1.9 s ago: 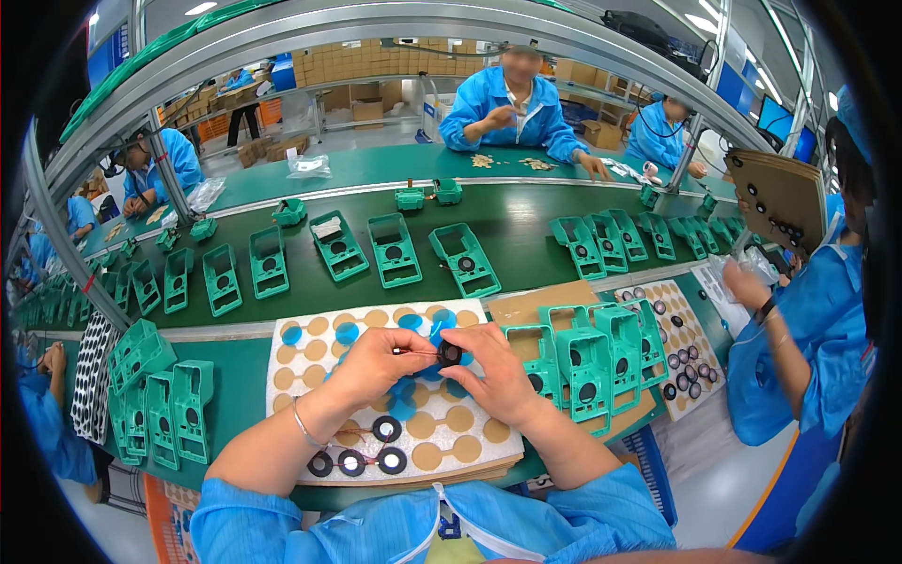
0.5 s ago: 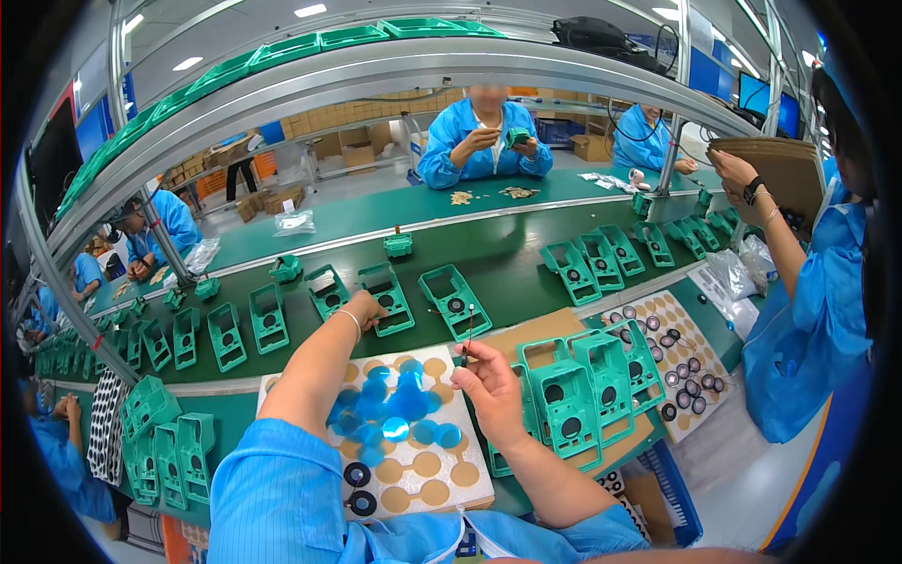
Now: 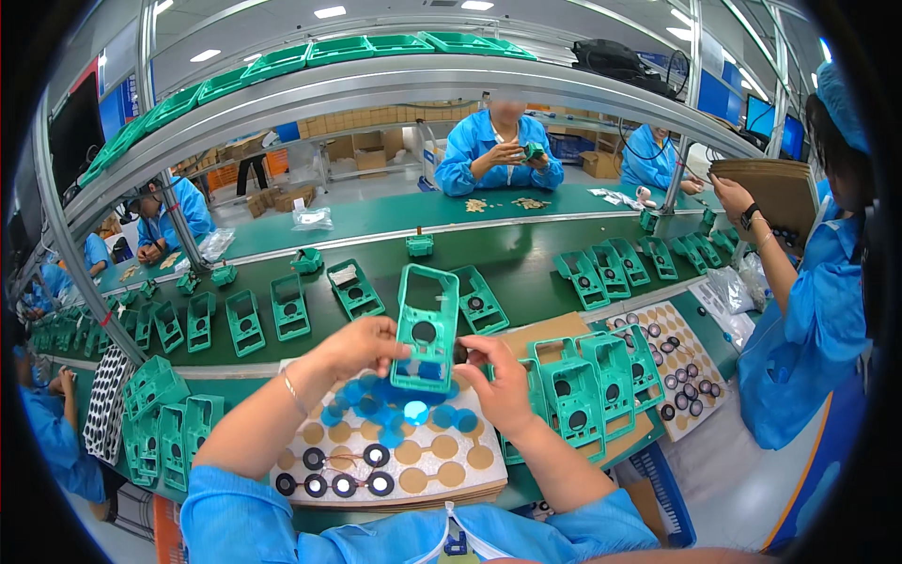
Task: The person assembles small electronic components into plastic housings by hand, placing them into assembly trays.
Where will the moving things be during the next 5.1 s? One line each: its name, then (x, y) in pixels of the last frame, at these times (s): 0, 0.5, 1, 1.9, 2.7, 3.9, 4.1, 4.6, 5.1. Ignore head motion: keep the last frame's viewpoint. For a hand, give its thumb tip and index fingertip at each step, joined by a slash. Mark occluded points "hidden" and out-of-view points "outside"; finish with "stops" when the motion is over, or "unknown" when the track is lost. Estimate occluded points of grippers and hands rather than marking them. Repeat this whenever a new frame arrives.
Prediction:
green plastic housing: (426, 330) (428, 358) (432, 344) (421, 274) (444, 296) stops
small black wired speaker: (459, 352) (429, 366) (434, 356) (422, 278) (445, 299) stops
small black wired speaker: (376, 455) (376, 455) (376, 455) (376, 455) (376, 455) (427, 383) (426, 385) (426, 389) (451, 357)
left hand: (410, 350)/(406, 346) (419, 385)/(423, 371) (423, 384)/(423, 367) (419, 288)/(415, 287) (352, 460)/(354, 450) (414, 383)/(415, 389) (413, 384)/(416, 390) (412, 389)/(416, 390) (386, 398)/(387, 397)
right hand: (457, 369)/(465, 344) (443, 379)/(434, 359) (455, 362)/(471, 337) (472, 364)/(479, 347) (409, 449)/(403, 436) (426, 401)/(426, 370) (427, 406)/(426, 372) (428, 406)/(424, 374) (451, 372)/(450, 340)

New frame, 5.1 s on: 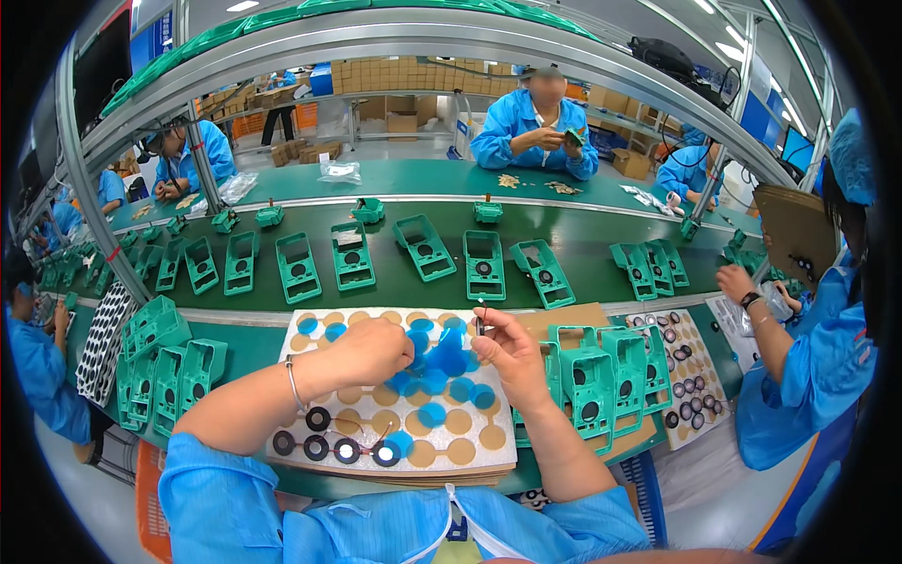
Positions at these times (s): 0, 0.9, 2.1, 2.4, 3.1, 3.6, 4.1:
green plastic housing: (424, 248) (431, 247) (449, 317) (446, 316) (465, 307) (440, 273) (465, 274)
small black wired speaker: (481, 327) (493, 317) (454, 333) (448, 329) (463, 316) (439, 279) (468, 280)
left hand: (404, 362)/(404, 361) (427, 260)/(423, 260) (438, 357)/(439, 343) (433, 351)/(435, 337) (444, 335)/(441, 326) (434, 286)/(426, 287) (353, 448)/(357, 431)
right hand: (478, 342)/(480, 310) (483, 331)/(493, 308) (457, 353)/(453, 332) (458, 353)/(451, 332) (475, 325)/(480, 310) (406, 462)/(393, 438) (433, 433)/(432, 425)

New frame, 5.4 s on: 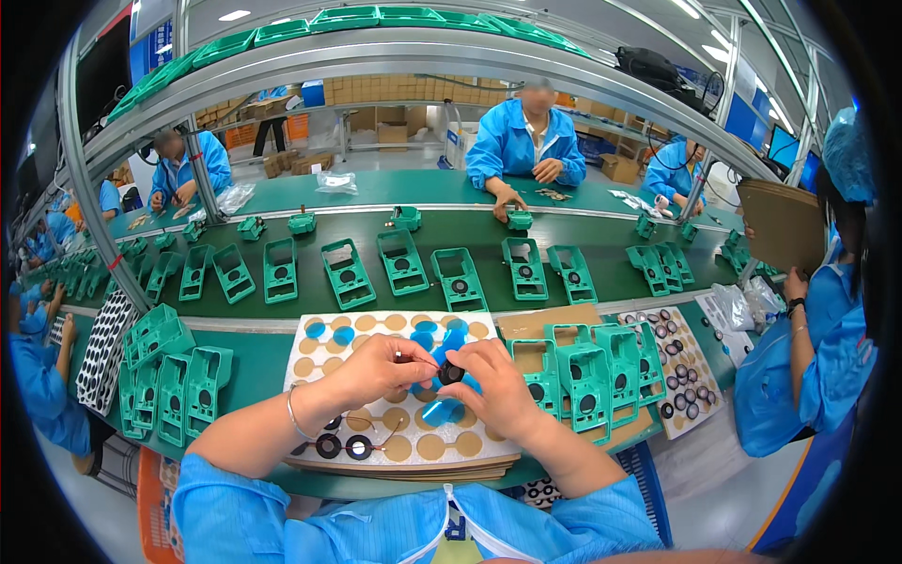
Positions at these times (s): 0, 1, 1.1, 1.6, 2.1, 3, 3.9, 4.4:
green plastic housing: (403, 262) (403, 262) (403, 262) (428, 261) (471, 292) (455, 339) (440, 258) (460, 272)
small black wired speaker: (451, 371) (489, 339) (492, 334) (504, 332) (493, 326) (455, 350) (438, 262) (459, 276)
left hand: (431, 370)/(434, 373) (407, 329)/(405, 328) (410, 276)/(405, 277) (414, 277)/(411, 277) (428, 325)/(430, 317) (438, 373)/(440, 362) (432, 266)/(429, 265) (392, 417)/(389, 412)
right hand: (446, 391)/(453, 355) (485, 360)/(483, 324) (486, 355)/(486, 320) (494, 350)/(509, 327) (488, 350)/(491, 327) (463, 375)/(458, 347) (508, 326)/(525, 306) (501, 339)/(500, 326)

